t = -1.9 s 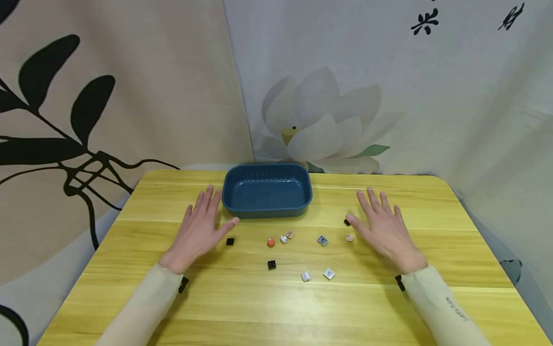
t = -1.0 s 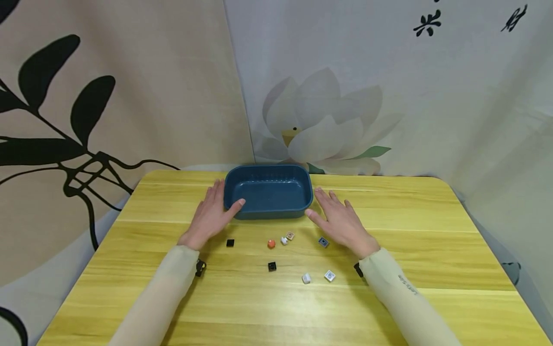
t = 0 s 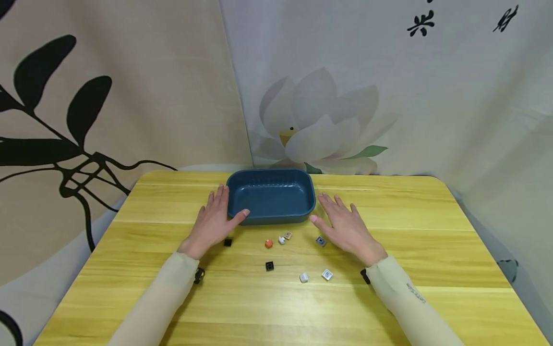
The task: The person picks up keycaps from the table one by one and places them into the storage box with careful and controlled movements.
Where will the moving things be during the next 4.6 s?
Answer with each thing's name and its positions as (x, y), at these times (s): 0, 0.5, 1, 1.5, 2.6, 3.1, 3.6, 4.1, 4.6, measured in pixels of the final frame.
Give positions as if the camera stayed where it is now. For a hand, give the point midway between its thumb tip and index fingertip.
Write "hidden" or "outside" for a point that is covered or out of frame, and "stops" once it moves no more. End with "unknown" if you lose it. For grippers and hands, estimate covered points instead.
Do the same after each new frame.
black keycap: (345, 222) (345, 222) (345, 222) (345, 222) (307, 195) (292, 198) (290, 199) (290, 202) (290, 209)
right hand: (311, 205) (340, 202) (335, 220) (336, 223) (299, 197) (283, 198) (281, 201) (281, 204) (285, 195)

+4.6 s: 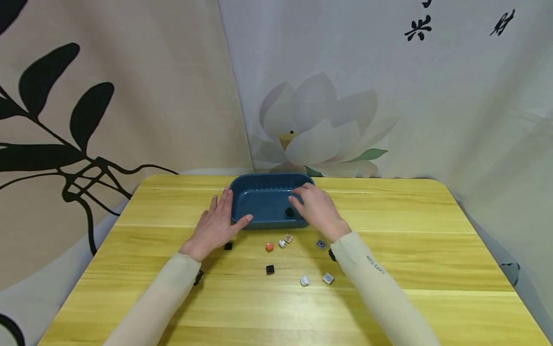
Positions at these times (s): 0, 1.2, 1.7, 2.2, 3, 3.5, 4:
pale pink keycap: (348, 242) (348, 242) (348, 242) (348, 242) (344, 235) (333, 220) (319, 207)
right hand: (285, 198) (327, 227) (333, 237) (339, 244) (337, 234) (325, 222) (312, 209)

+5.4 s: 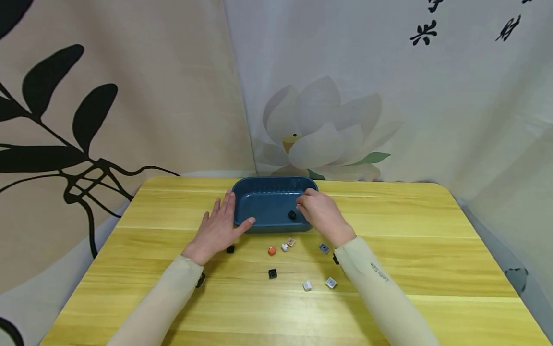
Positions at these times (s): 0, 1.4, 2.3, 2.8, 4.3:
right hand: (291, 206) (304, 214) (312, 247) (312, 268) (320, 277)

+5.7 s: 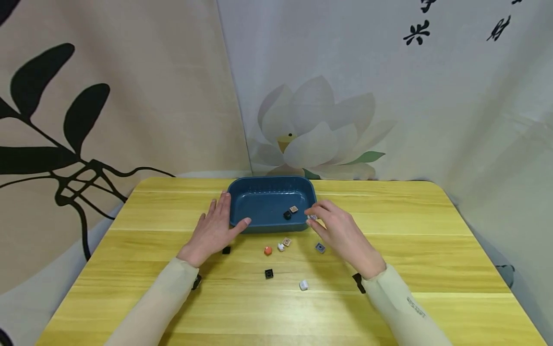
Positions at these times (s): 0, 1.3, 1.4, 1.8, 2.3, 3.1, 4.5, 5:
white keycap: (310, 218) (293, 213) (294, 217) stops
right hand: (301, 220) (286, 211) (285, 209) (288, 205) (294, 216) (282, 260) (295, 290) (300, 283)

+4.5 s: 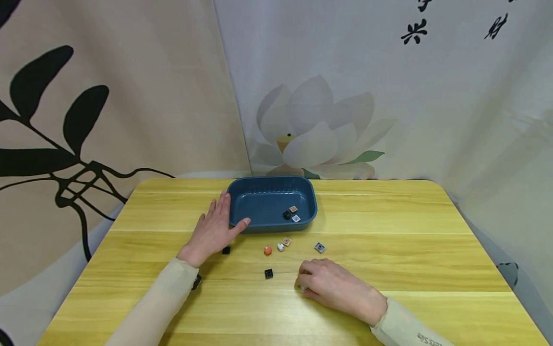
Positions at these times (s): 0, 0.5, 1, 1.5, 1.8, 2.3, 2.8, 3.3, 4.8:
white keycap: (302, 286) (305, 283) (309, 259) (313, 232) (311, 216) (306, 201) (302, 201) (298, 206) (300, 213)
right hand: (295, 290) (299, 283) (303, 261) (304, 235) (302, 218) (297, 204) (293, 204) (289, 208) (297, 212)

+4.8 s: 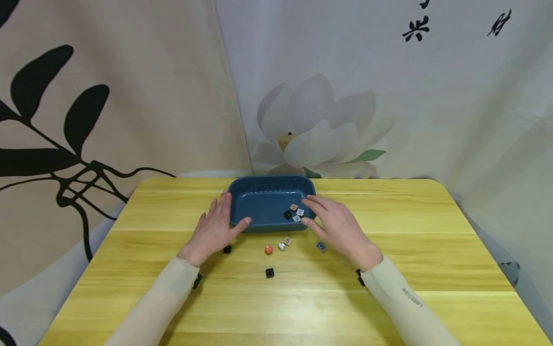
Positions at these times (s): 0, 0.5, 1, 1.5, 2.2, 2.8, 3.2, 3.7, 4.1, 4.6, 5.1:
blue-gray keycap: (321, 247) (321, 247) (321, 247) (321, 247) (325, 249) (329, 257) (330, 257) (326, 251) (316, 238) (296, 219) (282, 205)
right hand: (297, 211) (305, 233) (305, 254) (305, 260) (316, 257) (321, 258) (322, 259) (317, 253) (306, 239) (287, 221) (274, 208)

